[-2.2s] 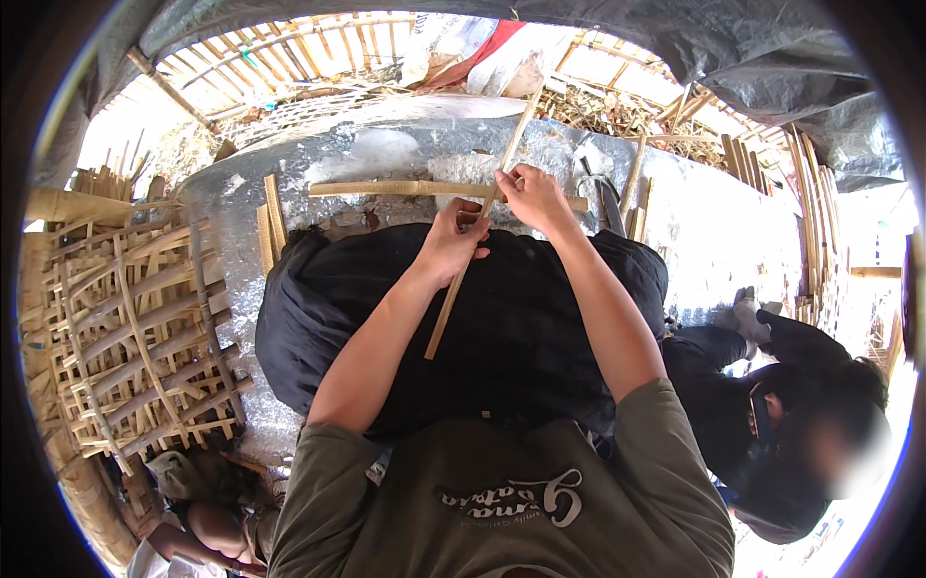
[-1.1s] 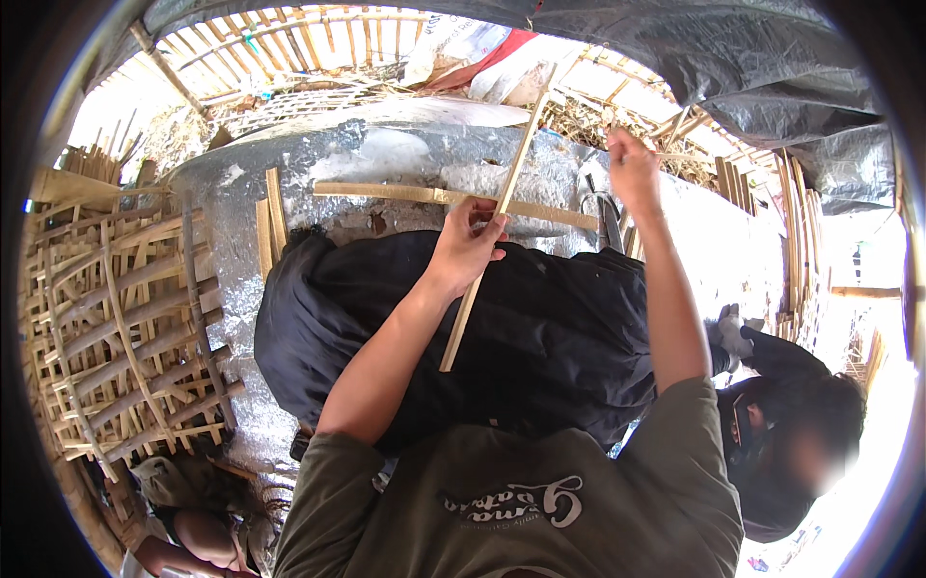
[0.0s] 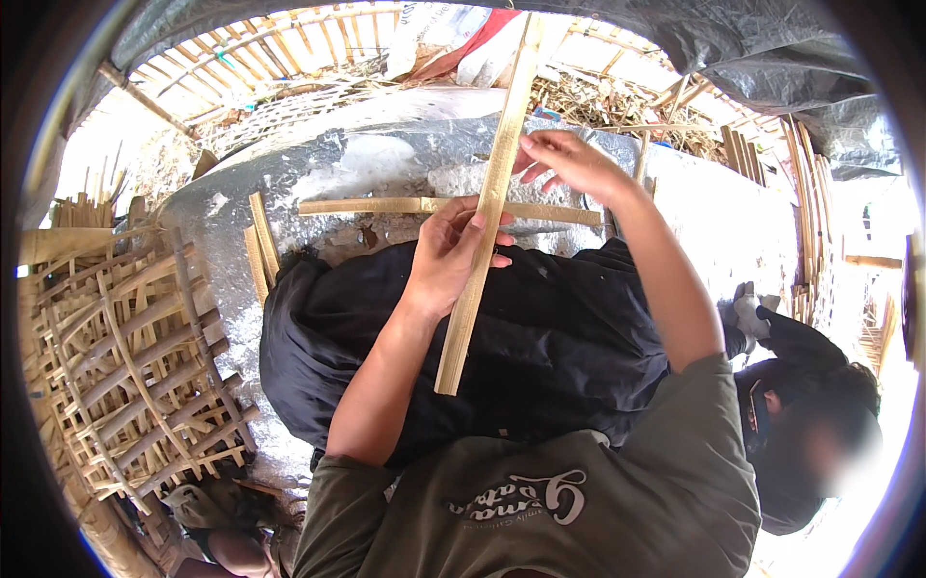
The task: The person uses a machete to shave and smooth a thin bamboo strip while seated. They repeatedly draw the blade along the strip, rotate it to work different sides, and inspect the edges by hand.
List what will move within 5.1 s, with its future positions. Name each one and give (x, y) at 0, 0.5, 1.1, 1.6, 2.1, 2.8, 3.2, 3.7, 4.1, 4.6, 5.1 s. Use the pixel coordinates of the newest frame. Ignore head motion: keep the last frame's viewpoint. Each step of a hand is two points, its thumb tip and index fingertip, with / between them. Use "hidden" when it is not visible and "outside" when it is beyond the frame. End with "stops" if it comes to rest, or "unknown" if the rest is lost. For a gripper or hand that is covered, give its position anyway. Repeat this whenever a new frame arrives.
left hand: (486, 210)/(496, 203) (481, 210)/(496, 201) (487, 219)/(489, 202) (481, 219)/(485, 203) (483, 223)/(488, 206) (481, 220)/(479, 206) (487, 224)/(485, 209) (491, 229)/(491, 215) (491, 228)/(493, 213) (479, 217)/(480, 200) (474, 210)/(477, 197)
right hand: (519, 140)/(515, 158) (500, 181)/(506, 192) (511, 155)/(517, 174) (541, 138)/(533, 142) (620, 61)/(616, 56) (540, 69)/(528, 52) (521, 89)/(508, 73) (528, 62)/(533, 57) (614, 35)/(628, 21) (499, 239)/(512, 247) (481, 294)/(491, 289)

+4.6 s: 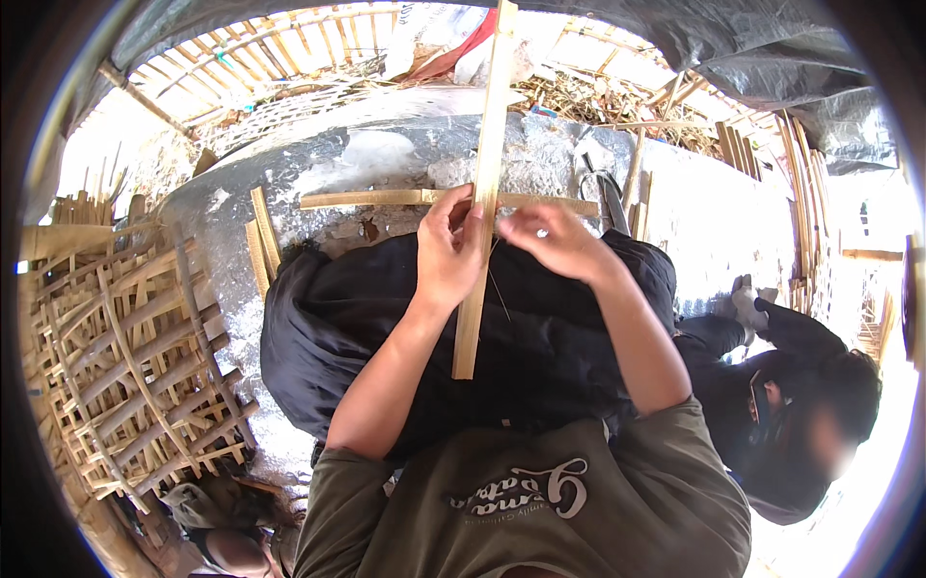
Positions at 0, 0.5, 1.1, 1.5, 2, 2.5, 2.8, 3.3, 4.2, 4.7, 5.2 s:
thin flat bamboo strip: (486, 188) (475, 189) (474, 191) (479, 194) (487, 197) (485, 199) (490, 201) (492, 201) (467, 193) (476, 194) (475, 196)
left hand: (480, 206)/(481, 190) (474, 198)/(477, 187) (474, 196)/(476, 185) (477, 197)/(479, 186) (484, 196)/(490, 190) (481, 199)/(487, 189) (484, 203)/(490, 190) (484, 206)/(493, 193) (458, 192)/(468, 179) (468, 191)/(475, 176) (468, 194)/(472, 177)
right hand: (499, 227)/(511, 236) (482, 281)/(492, 277) (481, 286)/(487, 284) (524, 243)/(519, 243) (588, 145)/(580, 146) (529, 175)/(537, 175) (498, 236)/(506, 241) (503, 242)/(508, 247) (580, 247)/(586, 257) (518, 224)/(521, 220) (481, 270)/(491, 271)

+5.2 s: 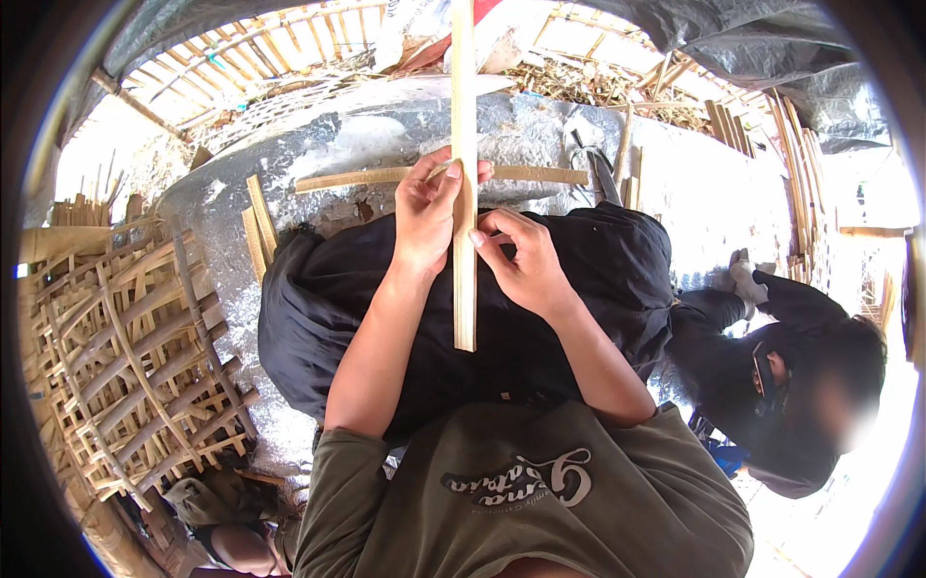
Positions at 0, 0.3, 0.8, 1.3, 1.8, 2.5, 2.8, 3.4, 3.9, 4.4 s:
thin flat bamboo strip: (464, 165) (466, 165) (467, 166) (445, 159) (454, 162) (450, 165) stops
right hand: (473, 236)/(484, 238) (477, 234)/(477, 237) (486, 231)/(488, 236) (491, 260)/(501, 261) (540, 97)/(552, 61) (486, 304)/(496, 286) (484, 328)/(483, 295) (478, 324)/(483, 308) (484, 322)/(489, 311) (493, 328)/(499, 317)

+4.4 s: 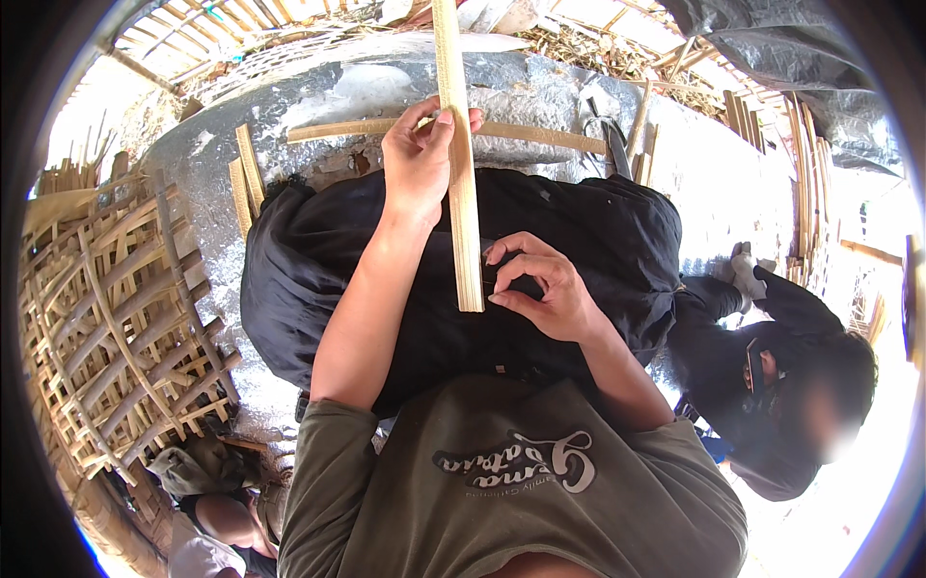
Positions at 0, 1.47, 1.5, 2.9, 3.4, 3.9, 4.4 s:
left hand: (450, 108)/(456, 101) (449, 113)/(458, 106) (450, 115)/(458, 107) (448, 111)/(451, 101) (446, 112)/(451, 100) (438, 111)/(446, 101) (433, 108)/(435, 99)
right hand: (494, 298)/(503, 286) (541, 216)/(554, 184) (523, 239)/(531, 208) (474, 257)/(491, 257) (482, 253)/(488, 250) (505, 242)/(508, 243) (500, 251)/(508, 239)

